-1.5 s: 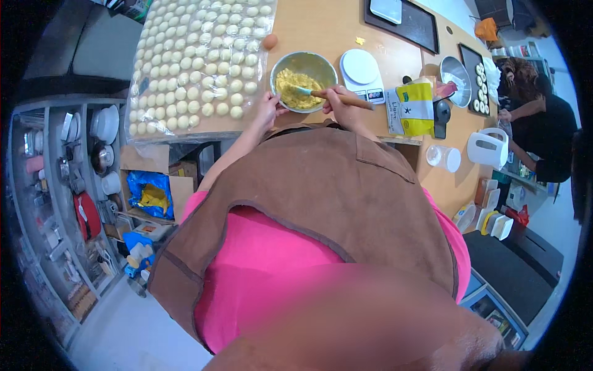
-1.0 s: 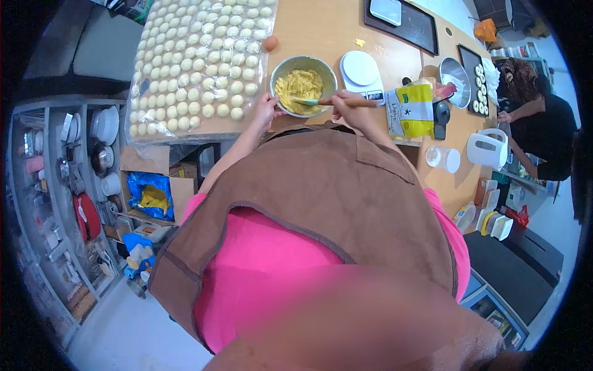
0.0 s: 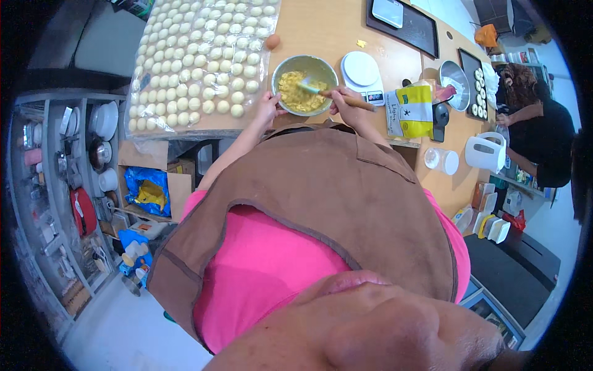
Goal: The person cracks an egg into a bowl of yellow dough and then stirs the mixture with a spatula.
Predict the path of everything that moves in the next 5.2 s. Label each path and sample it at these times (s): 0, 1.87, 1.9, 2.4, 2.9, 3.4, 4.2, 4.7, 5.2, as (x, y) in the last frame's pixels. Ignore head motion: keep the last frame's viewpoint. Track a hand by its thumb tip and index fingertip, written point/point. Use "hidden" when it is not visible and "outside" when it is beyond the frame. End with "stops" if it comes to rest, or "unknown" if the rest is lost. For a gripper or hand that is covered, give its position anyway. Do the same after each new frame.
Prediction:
teal spatula with wooden handle: (334, 96) (338, 95) (338, 96) (350, 89) (348, 96) (345, 92) (346, 97) (334, 102) (345, 95)
right hand: (333, 89)/(328, 92) (345, 87)/(338, 87) (342, 88)/(335, 89) (349, 90)/(346, 85) (360, 90)/(348, 89) (343, 82)/(336, 86) (355, 90)/(345, 90) (333, 102)/(328, 97) (345, 93)/(341, 91)

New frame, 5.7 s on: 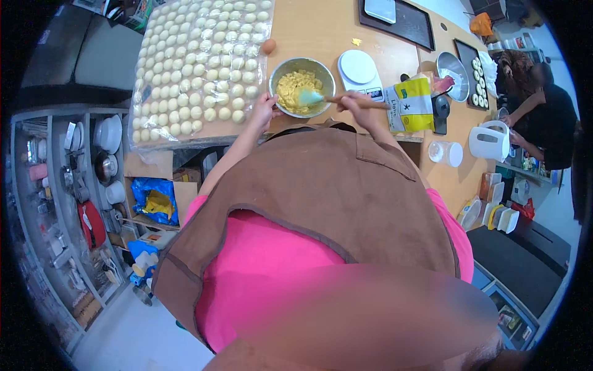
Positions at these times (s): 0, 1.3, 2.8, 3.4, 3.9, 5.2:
teal spatula with wooden handle: (343, 101) (345, 94) (344, 99) (347, 102) (338, 109) (338, 113)
right hand: (344, 96)/(337, 96) (343, 94)/(339, 92) (340, 101)/(338, 98) (344, 99)/(344, 98) (336, 105)/(335, 105) (335, 112)/(334, 109)

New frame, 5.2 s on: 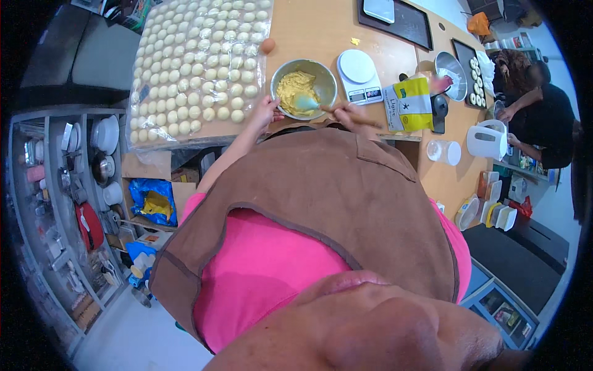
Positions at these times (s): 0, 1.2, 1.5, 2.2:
teal spatula with wooden handle: (337, 112) (338, 116) (338, 113) (348, 95)
right hand: (335, 111)/(333, 109) (339, 111)/(337, 109) (337, 109)/(334, 108) (345, 91)/(343, 95)

